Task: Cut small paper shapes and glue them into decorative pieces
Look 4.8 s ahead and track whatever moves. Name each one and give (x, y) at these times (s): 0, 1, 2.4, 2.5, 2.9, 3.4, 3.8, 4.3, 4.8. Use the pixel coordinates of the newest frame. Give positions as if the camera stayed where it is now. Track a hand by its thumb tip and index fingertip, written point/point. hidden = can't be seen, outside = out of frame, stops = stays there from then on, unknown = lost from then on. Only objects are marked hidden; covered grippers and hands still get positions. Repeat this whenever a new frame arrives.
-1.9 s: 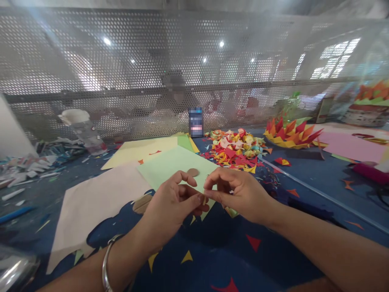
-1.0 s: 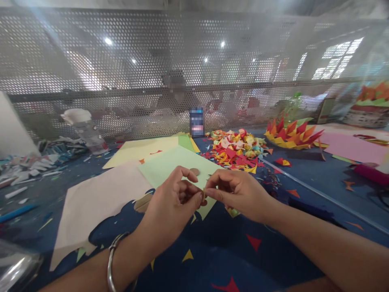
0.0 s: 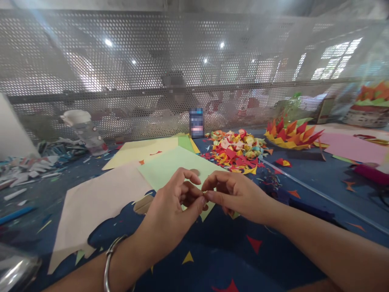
small rolled pale paper piece: (204, 195) (207, 203) (196, 182) stops
thin blue paintbrush: hidden hidden hidden hidden hidden hidden (243, 187) (239, 175) (227, 164)
left hand: (206, 198)/(198, 185) (210, 204)/(201, 191) (203, 186)/(198, 185) (203, 187)/(198, 185) (201, 186)/(196, 184) (201, 187)/(196, 185) (201, 187)/(197, 185) (201, 186)/(196, 185) (202, 184)/(196, 183)
right hand: (205, 195)/(205, 194) (206, 200)/(212, 199) (241, 210)/(243, 214) (242, 210)/(241, 213) (236, 209)/(233, 214) (248, 198)/(248, 201) (265, 195)/(265, 197) (235, 173)/(238, 176) (239, 153)/(239, 156)

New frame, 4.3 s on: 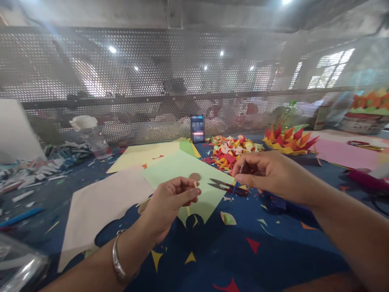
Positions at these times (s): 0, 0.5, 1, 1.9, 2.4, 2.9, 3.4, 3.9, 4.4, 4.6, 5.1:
small rolled pale paper piece: (196, 184) (197, 183) (201, 186) (203, 197) (200, 196) (203, 198) (204, 196) (201, 198) (205, 197) stops
thin blue paintbrush: (238, 178) (227, 168) (226, 169) (228, 171) (226, 176) (229, 180) (229, 180) (229, 182) (229, 185) (229, 187) (230, 188)
left hand: (203, 189)/(199, 188) (204, 186)/(198, 186) (205, 185)/(201, 189) (206, 187)/(204, 195) (204, 185)/(201, 195) (209, 191)/(203, 193) (209, 192)/(204, 189) (205, 190)/(203, 191) (211, 198)/(207, 194) stops
right hand: (234, 177)/(237, 180) (238, 158)/(238, 161) (234, 161)/(233, 166) (233, 162)/(233, 167) (228, 168)/(231, 181) (228, 175)/(232, 186) (228, 175)/(232, 187) (228, 178)/(231, 189) (228, 181)/(232, 192) (226, 183)/(232, 195) (226, 185)/(232, 196)

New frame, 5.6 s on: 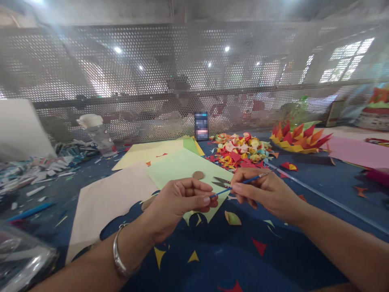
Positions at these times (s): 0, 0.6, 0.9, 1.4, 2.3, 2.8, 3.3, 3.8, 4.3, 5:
small rolled pale paper piece: (211, 197) (205, 193) (204, 192) (201, 191) (199, 190) (198, 189) (213, 195) stops
thin blue paintbrush: (235, 187) (233, 182) (236, 177) (240, 180) (239, 183) (229, 201) (241, 215) stops
left hand: (216, 198)/(212, 192) (210, 194)/(205, 194) (202, 187)/(194, 179) (204, 191)/(196, 180) (202, 188)/(191, 174) (201, 184)/(188, 173) (216, 194)/(201, 177) (217, 194)/(202, 179) (221, 197)/(203, 179) (218, 196)/(202, 180)
right hand: (230, 186)/(237, 196) (232, 178)/(236, 189) (234, 174)/(242, 187) (232, 182)/(239, 192) (228, 186)/(235, 194) (232, 196)/(235, 199) (222, 199)/(219, 195) (221, 199)/(219, 198) stops

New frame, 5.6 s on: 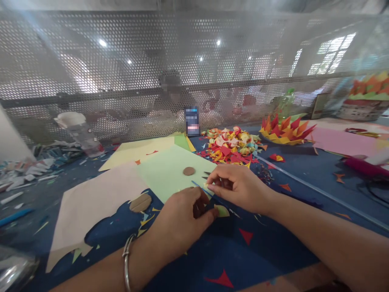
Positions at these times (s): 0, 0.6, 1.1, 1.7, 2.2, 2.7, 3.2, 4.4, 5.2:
green and peach paper petal: (222, 211) (219, 212) (230, 221) (235, 226) (230, 222) (202, 192) (204, 193) (210, 193) (204, 197)
left hand: (214, 210)/(206, 212) (209, 215)/(213, 212) (218, 217)/(224, 221) (227, 225)/(229, 226) (218, 219)/(226, 215) (201, 190)/(205, 190) (206, 190)/(205, 192) (208, 194)/(210, 190) (205, 189)/(198, 188)
right hand: (211, 188)/(209, 189) (211, 188)/(209, 188) (212, 194)/(211, 195) (211, 193)/(211, 195) (208, 192)/(211, 194) (209, 188)/(213, 190) (209, 190)/(212, 192) (213, 191)/(214, 194) (209, 197)/(209, 198)

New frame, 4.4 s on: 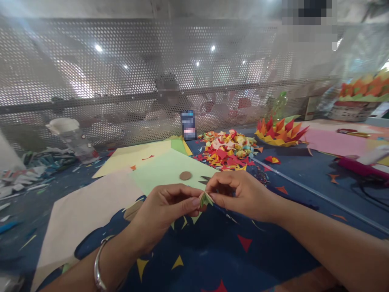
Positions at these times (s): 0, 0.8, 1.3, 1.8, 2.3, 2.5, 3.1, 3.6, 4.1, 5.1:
green and peach paper petal: (205, 200) (200, 203) (193, 215) (198, 195) (201, 192) (201, 192) (200, 194) (200, 194) (199, 195) hidden
left hand: (203, 200)/(206, 196) (200, 195)/(193, 195) (194, 211)/(194, 198) (184, 187)/(182, 185) (188, 198)/(197, 197) (188, 202)/(196, 199) (197, 200)/(197, 199) (194, 196)/(196, 197) (196, 198)/(200, 200) (189, 202)/(194, 205)
right hand: (209, 197)/(210, 200) (205, 203)/(205, 205) (202, 215)/(193, 212) (203, 198)/(200, 196) (205, 194)/(201, 191) (205, 193)/(202, 190) (205, 195)/(203, 193) (203, 196)/(202, 194) (203, 199)/(202, 199) (201, 200)/(201, 205)

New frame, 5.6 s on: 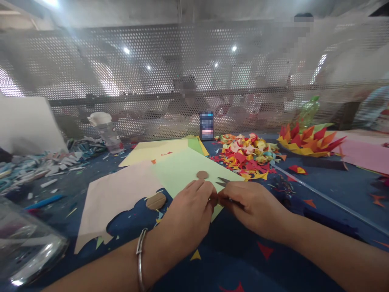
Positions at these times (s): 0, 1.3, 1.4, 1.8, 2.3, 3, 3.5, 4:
green and peach paper petal: hidden hidden hidden (215, 199) (214, 194) (214, 198) (216, 196) (221, 204)
dark blue glue gun: (325, 220) (325, 220) (325, 220) (320, 215) (313, 210) (318, 184) (332, 197) (301, 223)
left hand: (208, 199)/(214, 206) (207, 201)/(215, 207) (209, 201)/(215, 207) (207, 194)/(209, 198) (210, 193)/(209, 193) (211, 198)/(211, 199) (213, 200)/(214, 204) (219, 206)/(221, 215)
right hand: (222, 200)/(221, 207) (225, 202)/(223, 208) (225, 202)/(222, 209) (261, 193)/(253, 190) (308, 214)/(298, 198) (327, 190)/(322, 202) (332, 215)/(336, 238) (300, 247)/(280, 201)

